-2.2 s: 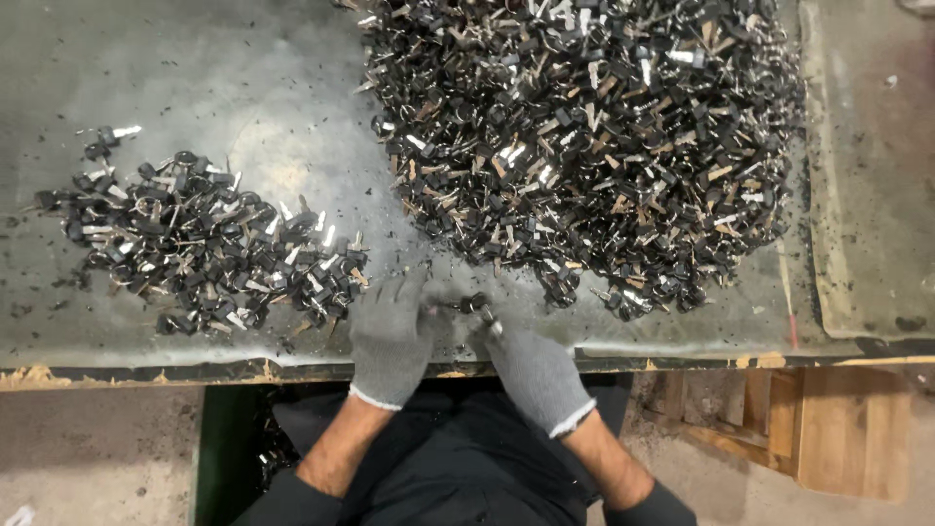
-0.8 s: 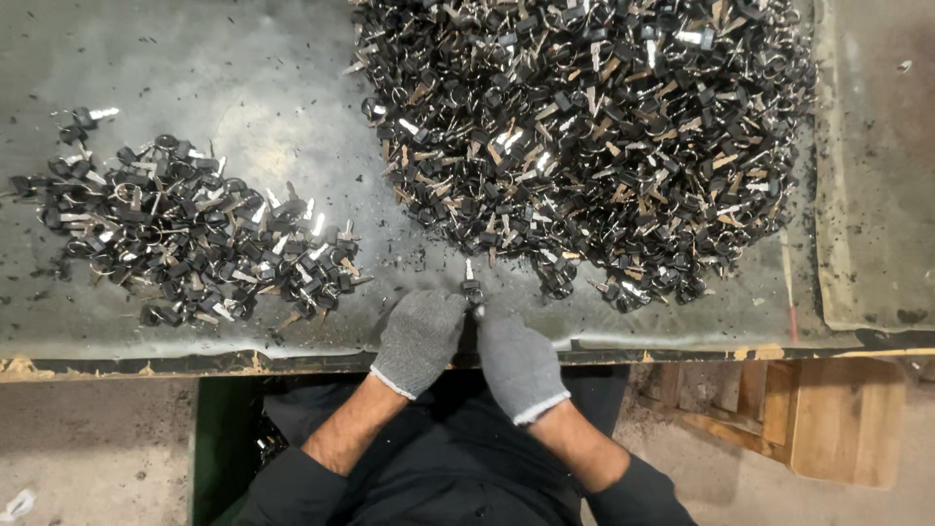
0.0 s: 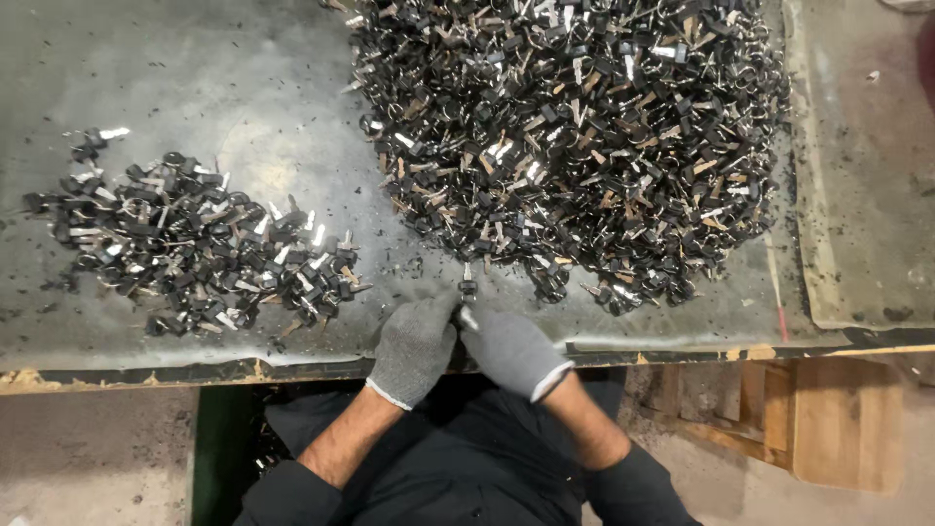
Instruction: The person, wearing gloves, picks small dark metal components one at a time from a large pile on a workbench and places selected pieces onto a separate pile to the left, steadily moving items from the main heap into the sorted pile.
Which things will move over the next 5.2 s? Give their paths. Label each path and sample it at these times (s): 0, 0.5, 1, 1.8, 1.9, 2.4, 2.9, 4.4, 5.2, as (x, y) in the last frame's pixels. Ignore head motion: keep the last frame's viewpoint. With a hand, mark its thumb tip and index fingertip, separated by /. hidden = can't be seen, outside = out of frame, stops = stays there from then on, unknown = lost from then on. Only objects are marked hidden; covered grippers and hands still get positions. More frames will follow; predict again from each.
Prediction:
black-headed keys on ring: (467, 288) (471, 296) (432, 291) (360, 280) stops
left hand: (446, 321)/(455, 294) (450, 330)/(448, 324) (431, 302)/(420, 315) (462, 306)/(458, 289) (470, 310)/(458, 297) (448, 316)/(451, 301) (452, 313)/(450, 298) (454, 319)/(446, 313) (455, 319)/(448, 314)
right hand: (466, 328)/(477, 297) (481, 338)/(486, 330) (479, 335)/(484, 311) (476, 340)/(489, 320) (478, 341)/(492, 327) (471, 324)/(482, 300) (481, 325)/(485, 312) (489, 336)/(492, 313) (489, 334)/(497, 312)

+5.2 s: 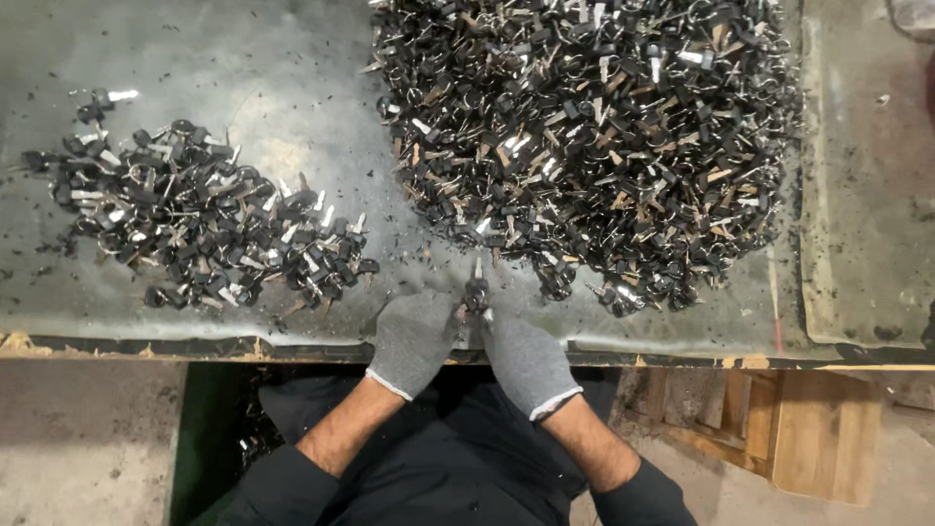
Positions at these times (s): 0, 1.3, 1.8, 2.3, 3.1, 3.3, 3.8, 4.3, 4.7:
black-headed keys on ring: (476, 291) (479, 282) (476, 286) (468, 287) (474, 286) (388, 264) hidden hidden hidden
left hand: (458, 311)/(452, 306) (456, 306)/(455, 294) (459, 309)/(467, 290) (455, 303)/(457, 296) (453, 313)/(456, 310) (410, 273)/(403, 283) (481, 283)/(483, 273) (455, 305)/(456, 289) (450, 303)/(459, 285)
right hand: (490, 329)/(499, 308) (473, 321)/(483, 307) (479, 323)/(485, 310) (481, 313)/(489, 296) (475, 324)/(490, 317) (476, 322)/(487, 298) (492, 328)/(490, 300) (483, 315)/(490, 297) (474, 309)/(490, 307)

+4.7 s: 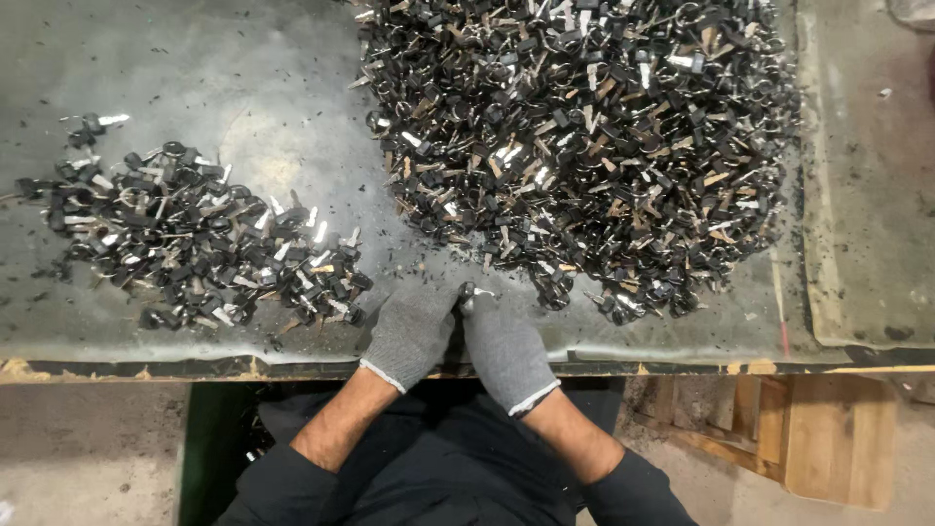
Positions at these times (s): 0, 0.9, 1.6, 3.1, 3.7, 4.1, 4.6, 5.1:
black-headed keys on ring: hidden hidden hidden hidden (487, 282) (491, 289) (469, 298) (474, 295)
left hand: (447, 315)/(456, 296) (447, 312)/(451, 284) (444, 316)/(454, 289) (436, 315)/(427, 303) (477, 300)/(471, 278) (482, 306)/(470, 289) (456, 324)/(459, 309) (451, 322)/(465, 290)
right hand: (472, 320)/(488, 318) (479, 321)/(493, 303) (469, 318)/(475, 303) (479, 344)/(489, 330) (479, 356)/(491, 318) (480, 358)/(494, 318) (485, 338)/(495, 314) (488, 328)/(493, 290)

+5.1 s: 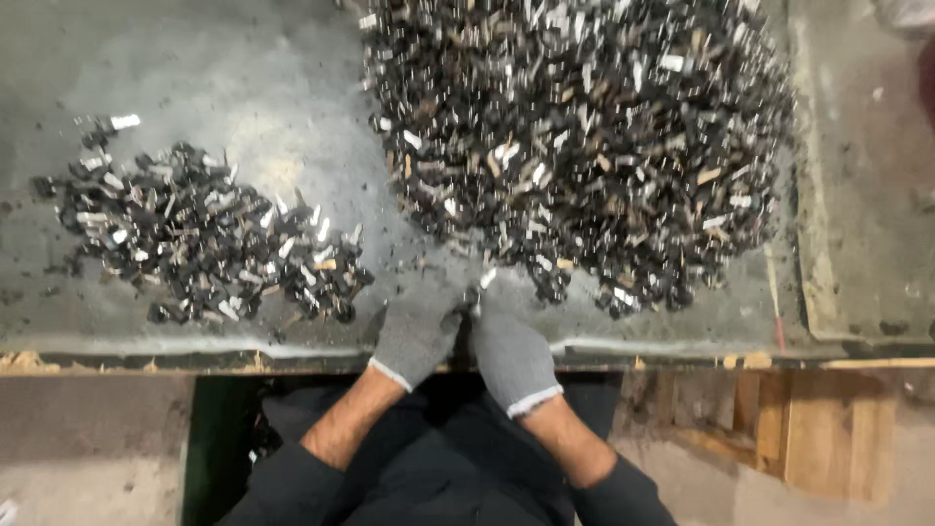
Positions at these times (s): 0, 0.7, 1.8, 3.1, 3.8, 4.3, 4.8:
black-headed keys on ring: hidden (491, 287) (474, 335) (464, 299) (471, 294) (466, 298) (472, 288)
left hand: (451, 320)/(465, 289) (479, 290)/(485, 268) (465, 337)/(471, 314) (454, 309)/(455, 295) (457, 311)/(457, 284) (454, 314)/(456, 304) (454, 322)/(470, 300)
right hand: (488, 326)/(493, 290) (497, 328)/(500, 302) (485, 332)/(491, 300) (480, 324)/(485, 301) (480, 312)/(483, 308) (479, 325)/(491, 317) (485, 340)/(486, 325)

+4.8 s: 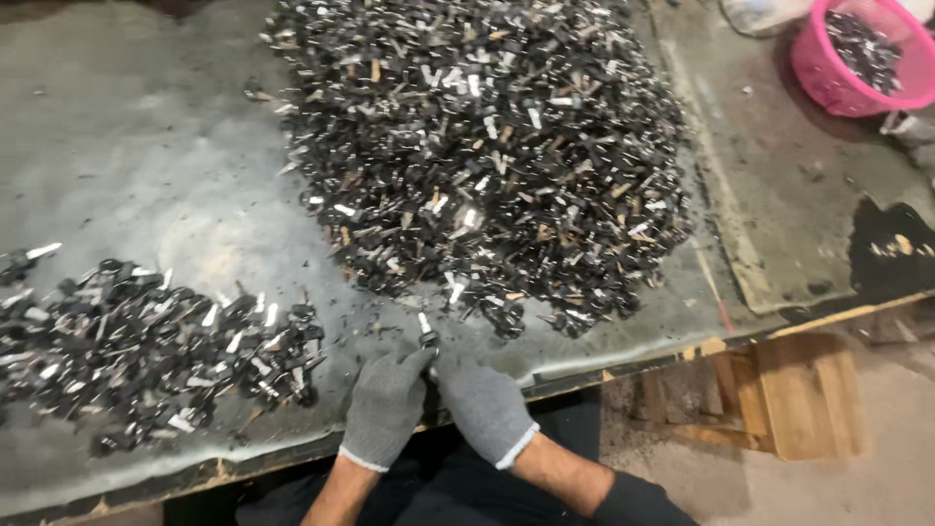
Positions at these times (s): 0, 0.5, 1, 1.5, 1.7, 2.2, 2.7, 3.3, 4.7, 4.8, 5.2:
black-headed keys on ring: (428, 338) (424, 341) (433, 370) (428, 366) (426, 361) (421, 360) (422, 344) (432, 358) (430, 358) (352, 351) hidden
small heap of black-headed keys: (153, 354) (153, 354) (153, 354) (153, 354) (153, 354) (153, 354) (153, 354) (153, 354) (153, 354) (153, 354) (97, 357)
left hand: (417, 375)/(427, 350) (408, 378)/(413, 354) (415, 387)/(412, 386) (419, 389)/(416, 380) (416, 385)/(412, 381) (407, 369)/(399, 352) (412, 372)/(409, 355) (414, 380)/(418, 366) (417, 381)/(408, 382) (381, 361)/(364, 364) (269, 317)/(257, 296)
right hand: (452, 386)/(450, 370) (429, 385)/(439, 366) (451, 393)/(455, 378) (453, 391)/(459, 364) (445, 389)/(450, 364) (446, 407)/(454, 388) (440, 385)/(447, 356) (445, 380)/(456, 373) (436, 381)/(447, 366) (442, 384)/(446, 348) (439, 384)/(448, 341)

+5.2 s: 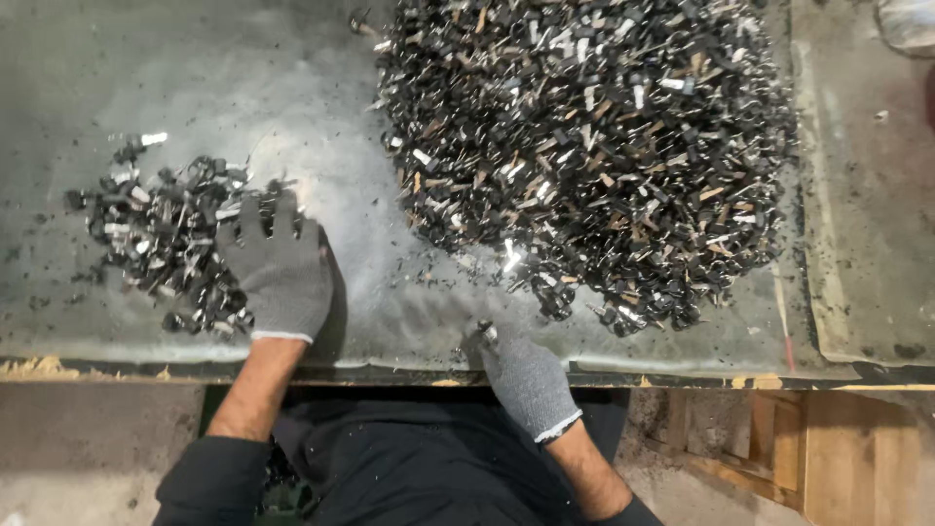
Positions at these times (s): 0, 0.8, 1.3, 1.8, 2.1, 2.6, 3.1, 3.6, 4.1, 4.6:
black-headed keys on ring: hidden (471, 303) (510, 335) (497, 309) (484, 309) (468, 310) (470, 316) (464, 310) (452, 311) hidden
left hand: (342, 245)/(335, 223) (469, 299)/(461, 286) (495, 337)/(505, 315) (493, 332)/(480, 328) (472, 319)/(473, 304) (450, 336)/(456, 304) (453, 338)/(453, 321) (447, 335)/(449, 297) (435, 324)/(405, 279) (453, 336)/(476, 293)
right hand: (482, 348)/(499, 310) (483, 347)/(498, 300) (493, 371)/(496, 363) (491, 352)/(490, 337) (476, 370)/(493, 345) (469, 353)/(486, 336) (485, 348)/(494, 335) (473, 340)/(483, 306) (473, 343)/(482, 308) (481, 353)/(495, 324)

